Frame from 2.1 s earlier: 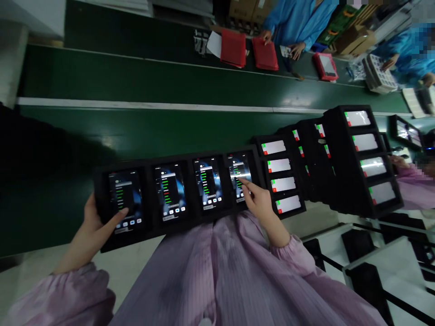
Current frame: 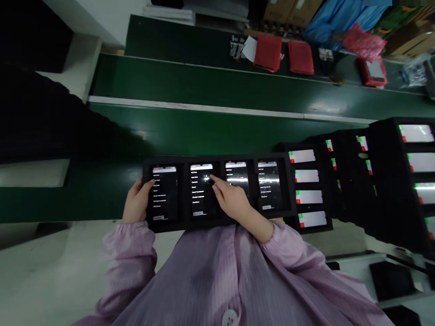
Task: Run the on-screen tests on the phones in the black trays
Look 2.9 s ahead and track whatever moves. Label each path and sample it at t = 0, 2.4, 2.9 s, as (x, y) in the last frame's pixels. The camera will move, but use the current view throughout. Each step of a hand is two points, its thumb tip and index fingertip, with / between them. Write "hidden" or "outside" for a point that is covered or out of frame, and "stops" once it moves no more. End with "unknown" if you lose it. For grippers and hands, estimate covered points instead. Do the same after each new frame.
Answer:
right hand: (214, 187)/(208, 179) (209, 191)/(204, 184) (236, 204)/(226, 201)

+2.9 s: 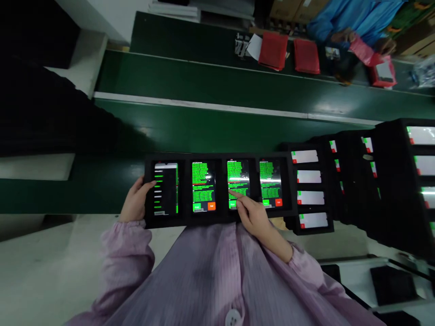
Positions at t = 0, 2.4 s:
left hand: (157, 181)/(154, 175) (157, 195)/(152, 188)
right hand: (236, 202)/(226, 199) (274, 211)/(264, 206)

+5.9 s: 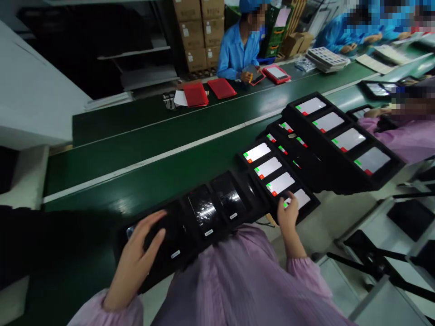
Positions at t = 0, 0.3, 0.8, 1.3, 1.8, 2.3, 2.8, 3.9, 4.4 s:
black tray of four phones: (190, 220) (192, 220) (191, 219) (186, 222) (187, 224) (188, 221) (189, 223) (192, 227) (199, 214)
left hand: (157, 230)/(154, 216) (156, 237)/(125, 233) (146, 231)/(115, 231) (146, 232)/(117, 230) (139, 234)/(119, 231) (124, 240)/(106, 239) (126, 270)/(117, 260) (124, 269)/(129, 276) (136, 258)/(139, 250)
right hand: (278, 198)/(280, 194) (203, 225)/(194, 216) (178, 235)/(172, 229) (210, 213)/(208, 209) (226, 202)/(224, 199) (234, 192)/(232, 190) (219, 205)/(217, 204) (210, 214)/(206, 209) (220, 205)/(216, 201)

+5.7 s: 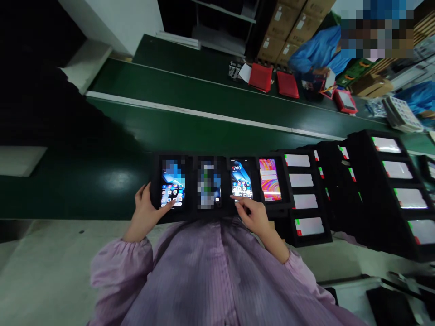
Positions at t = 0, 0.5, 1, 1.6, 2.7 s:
left hand: (171, 197)/(152, 180) (161, 191)/(152, 181) (168, 182)/(155, 172) (165, 179)/(157, 172) (168, 181)/(160, 177)
right hand: (235, 202)/(232, 208) (211, 193)/(209, 198) (230, 193)/(224, 192) (251, 197)/(243, 192) (281, 196)/(270, 192)

